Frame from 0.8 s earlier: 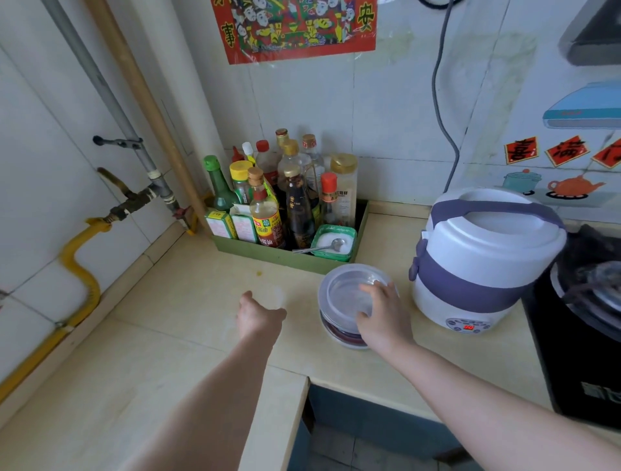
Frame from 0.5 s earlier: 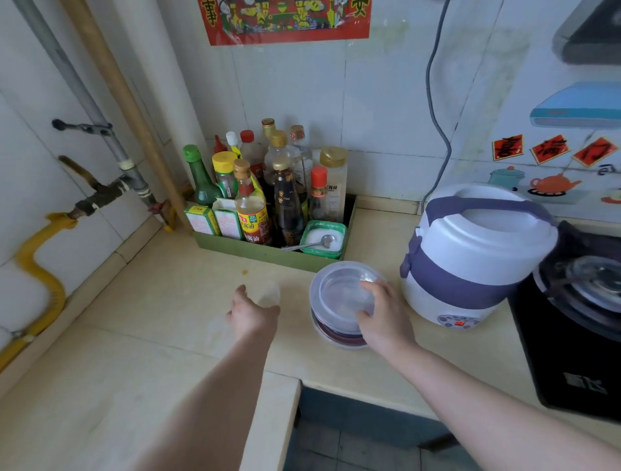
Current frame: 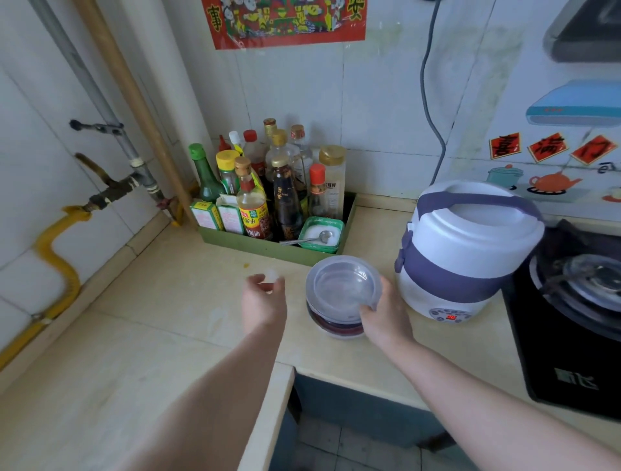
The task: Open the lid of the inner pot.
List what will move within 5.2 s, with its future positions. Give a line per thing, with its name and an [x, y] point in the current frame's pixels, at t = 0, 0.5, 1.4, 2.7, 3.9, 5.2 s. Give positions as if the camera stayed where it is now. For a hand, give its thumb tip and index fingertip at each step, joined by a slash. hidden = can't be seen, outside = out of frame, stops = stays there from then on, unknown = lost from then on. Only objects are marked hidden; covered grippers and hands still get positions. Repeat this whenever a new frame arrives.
translucent round plastic lid: [343, 286] [351, 283] [256, 349] [212, 316] [214, 344] hidden
small stainless steel inner pot: [343, 295] [351, 292] [259, 356] [266, 345] [276, 300] [252, 338]
left hand: [279, 277]/[263, 280] [316, 297]/[322, 294] [223, 383]/[219, 380] [195, 350]/[197, 347] [206, 373]/[215, 370] [200, 332]/[195, 346]
right hand: [362, 305]/[371, 276] [376, 302]/[369, 285] [290, 370]/[289, 339] [301, 374]/[301, 347] [304, 307]/[305, 317] [293, 338]/[287, 341]

